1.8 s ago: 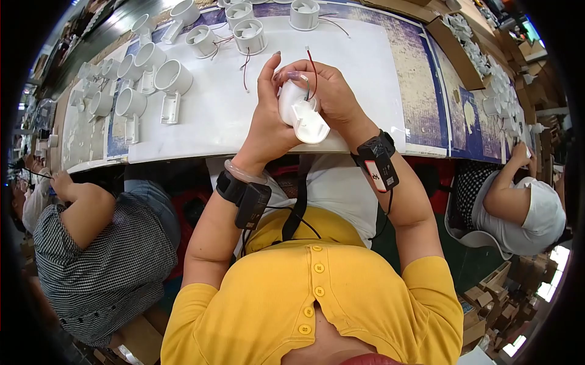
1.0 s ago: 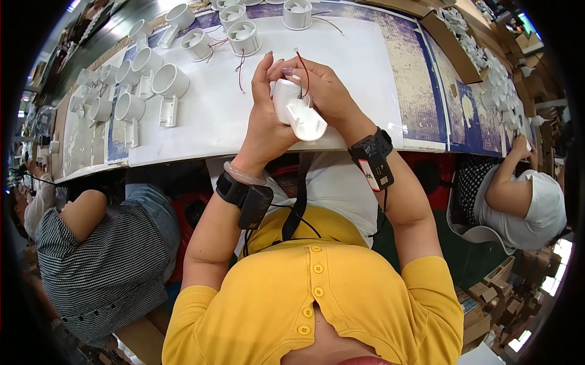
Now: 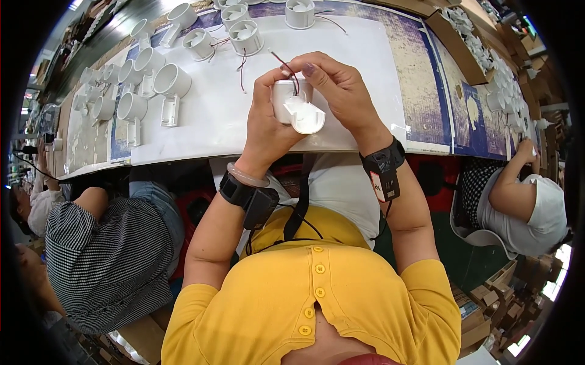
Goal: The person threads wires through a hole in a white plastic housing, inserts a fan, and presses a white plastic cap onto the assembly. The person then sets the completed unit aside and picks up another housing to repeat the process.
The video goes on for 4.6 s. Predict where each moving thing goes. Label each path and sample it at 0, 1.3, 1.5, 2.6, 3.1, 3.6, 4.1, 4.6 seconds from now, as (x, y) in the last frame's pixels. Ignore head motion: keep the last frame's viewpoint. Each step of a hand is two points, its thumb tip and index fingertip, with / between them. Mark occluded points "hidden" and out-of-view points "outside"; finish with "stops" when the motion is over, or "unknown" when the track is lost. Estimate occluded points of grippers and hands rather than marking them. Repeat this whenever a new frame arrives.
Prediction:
white plastic fan housing with handle and wires: (295, 103) (300, 90) (305, 91) (297, 103) (314, 92) (322, 86) (296, 76) (292, 85)
left hand: (318, 116)/(285, 75) (313, 107)/(282, 60) (286, 86)/(285, 60) (275, 78)/(286, 71) (325, 117)/(297, 62) (335, 112)/(301, 57) (310, 94)/(272, 48) (281, 78)/(273, 50)
right hand: (302, 71)/(289, 72) (317, 68)/(302, 57) (323, 65)/(309, 57) (314, 71)/(302, 69) (342, 51)/(316, 63) (351, 52)/(325, 58) (377, 49)/(351, 38) (322, 52)/(294, 52)

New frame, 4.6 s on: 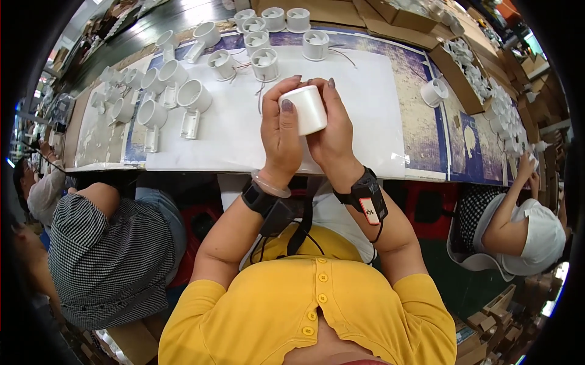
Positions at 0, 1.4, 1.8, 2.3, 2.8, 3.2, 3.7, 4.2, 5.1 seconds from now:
white plastic fan housing with handle and wires: (305, 110) (294, 111) (298, 113) (301, 114) (311, 126) (335, 110) (117, 113) (129, 126) (127, 125)
white plastic fan housing with handle: (194, 98) (194, 98) (194, 98) (194, 98) (194, 98) (194, 98) (194, 98) (194, 98) (292, 104)
left hand: (296, 103)/(291, 77) (306, 105)/(292, 80) (301, 107)/(291, 87) (322, 117)/(288, 71) (335, 144)/(287, 73) (317, 137)/(310, 105) (113, 141)/(110, 140) (130, 145)/(114, 153) (283, 128)/(272, 94)
right hand: (333, 82)/(309, 80) (325, 94)/(309, 77) (323, 96)/(311, 88) (339, 82)/(315, 81) (320, 124)/(304, 99) (341, 112)/(336, 86) (355, 92)/(346, 85) (346, 95)/(340, 91) (331, 101)/(327, 94)

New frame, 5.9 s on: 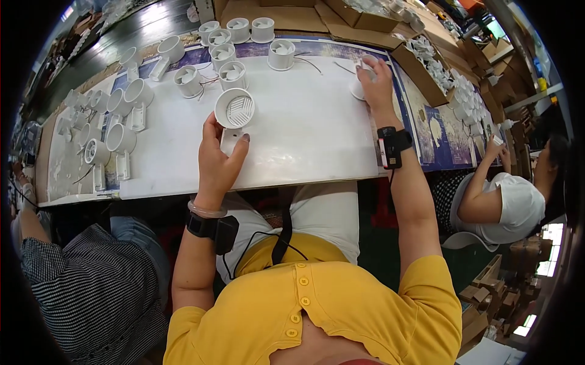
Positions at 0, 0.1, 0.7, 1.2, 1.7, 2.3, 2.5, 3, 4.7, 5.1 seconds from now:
white plastic fan housing with handle: (235, 110) (237, 110) (244, 111) (221, 106) (222, 103) (217, 108) (214, 107) (216, 112) (254, 112) (259, 96)
white fan insert with wires: (282, 54) (282, 54) (282, 54) (288, 95) (290, 95) (288, 96) (288, 98) (280, 117) (359, 65) (344, 70)
white fan insert with wires: (360, 86) (339, 76) (247, 54) stops
white fan insert with wires: (370, 73) (350, 63) (274, 44) (274, 49) stops
left hand: (247, 137)/(224, 109) (247, 136)/(224, 109) (254, 138)/(231, 106) (231, 134)/(211, 110) (228, 133)/(216, 111) (223, 133)/(211, 113) (223, 132)/(212, 113) (230, 133)/(217, 110) (228, 135)/(240, 101) (256, 131)/(247, 98)
right hand: (358, 70)/(362, 61) (333, 63)/(338, 54) (281, 52)/(289, 42) (282, 107)/(288, 79) (277, 109)/(290, 82) (282, 97)/(288, 78) (281, 101)/(287, 80) (277, 120)/(276, 96) (362, 74)/(372, 56) (346, 81)/(357, 59)

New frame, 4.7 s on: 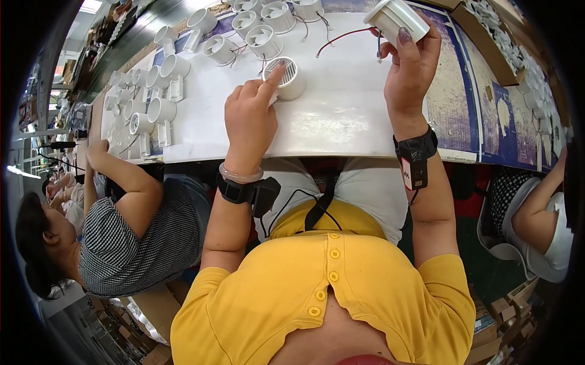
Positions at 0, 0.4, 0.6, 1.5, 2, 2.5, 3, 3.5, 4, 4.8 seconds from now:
white plastic fan housing with handle: (283, 78) (282, 62) (281, 61) (262, 61) (263, 60) (259, 61) (275, 66) (287, 67) (285, 68) (291, 64)
white fan insert with wires: (397, 21) (377, 27) (358, 27) (350, 28) (339, 37) (328, 50) (332, 77) hidden hidden hidden
left hand: (264, 102)/(272, 67) (288, 98)/(278, 63) (286, 99)/(275, 59) (271, 93)/(248, 56) (267, 89)/(243, 56) (262, 89)/(254, 64) (272, 87)/(266, 69) (277, 90)/(275, 69) (275, 83)/(277, 68) (285, 83)/(287, 66)
right hand: (403, 33)/(416, 11) (383, 40)/(396, 15) (363, 45)/(375, 17) (347, 43)/(365, 18) (332, 51)/(353, 25) (325, 62)/(340, 35) (318, 85)/(315, 55) (319, 79)/(305, 75) (323, 78)/(303, 76) (308, 85)/(301, 77)

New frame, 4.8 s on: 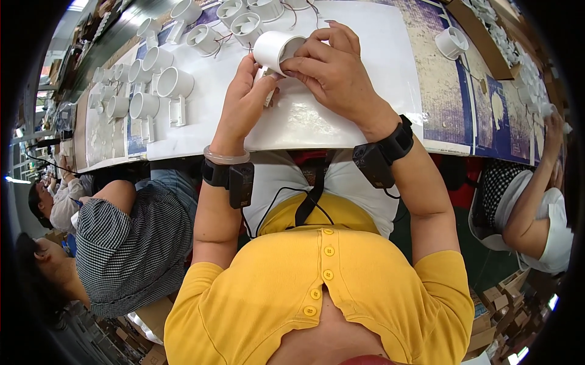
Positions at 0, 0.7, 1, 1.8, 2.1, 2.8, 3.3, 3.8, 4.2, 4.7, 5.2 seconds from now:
white plastic fan housing with handle: (279, 53) (284, 55) (282, 54) (271, 54) (264, 52) (262, 51) (270, 52) (270, 51) (272, 53) (276, 54) (279, 56)
white fan insert with wires: hidden hidden (327, 64) (306, 62) (306, 62) (306, 62) (306, 62) (306, 62) hidden hidden hidden
left hand: (272, 72)/(274, 55) (279, 77)/(275, 58) (277, 74)/(273, 58) (265, 76)/(255, 58) (261, 73)/(255, 58) (257, 72)/(254, 58) (264, 76)/(261, 54) (269, 76)/(260, 52) (267, 78)/(259, 54) (274, 80)/(265, 53) (276, 84)/(267, 55)
right hand: (296, 74)/(288, 65) (304, 71)/(294, 63) (328, 56)/(319, 35) (306, 83)/(308, 66) (297, 85)/(295, 82) (293, 83)/(286, 79) (292, 82)/(284, 78) (293, 85)/(289, 75) (292, 88)/(287, 82) (296, 69)/(294, 64) (295, 72)/(290, 67)

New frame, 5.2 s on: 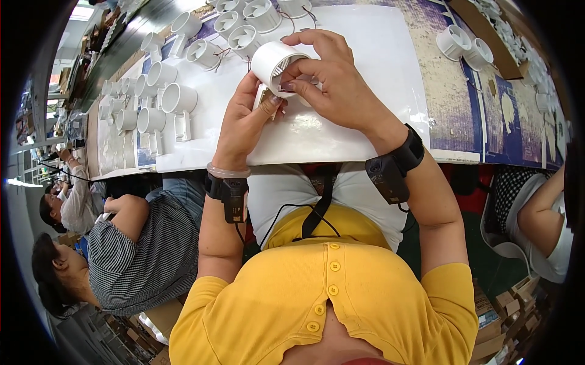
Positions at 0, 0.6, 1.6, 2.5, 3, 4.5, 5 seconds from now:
white plastic fan housing with handle: (279, 68) (280, 72) (274, 71) (294, 84) (293, 79) (300, 86) (299, 83)
white fan insert with wires: hidden hidden (311, 94) (286, 80) (280, 69) (285, 86) (287, 85)
left hand: (276, 97)/(268, 66) (277, 100)/(274, 72) (275, 94)/(269, 72) (294, 99)/(289, 86) (287, 98)/(279, 90) (281, 114)/(280, 110) (261, 65)/(273, 59)
right hand: (294, 84)/(289, 79) (297, 97)/(290, 92) (335, 106)/(331, 66) (308, 76)/(289, 43) (288, 75)/(274, 42) (304, 86)/(282, 57) (299, 97)/(279, 64)

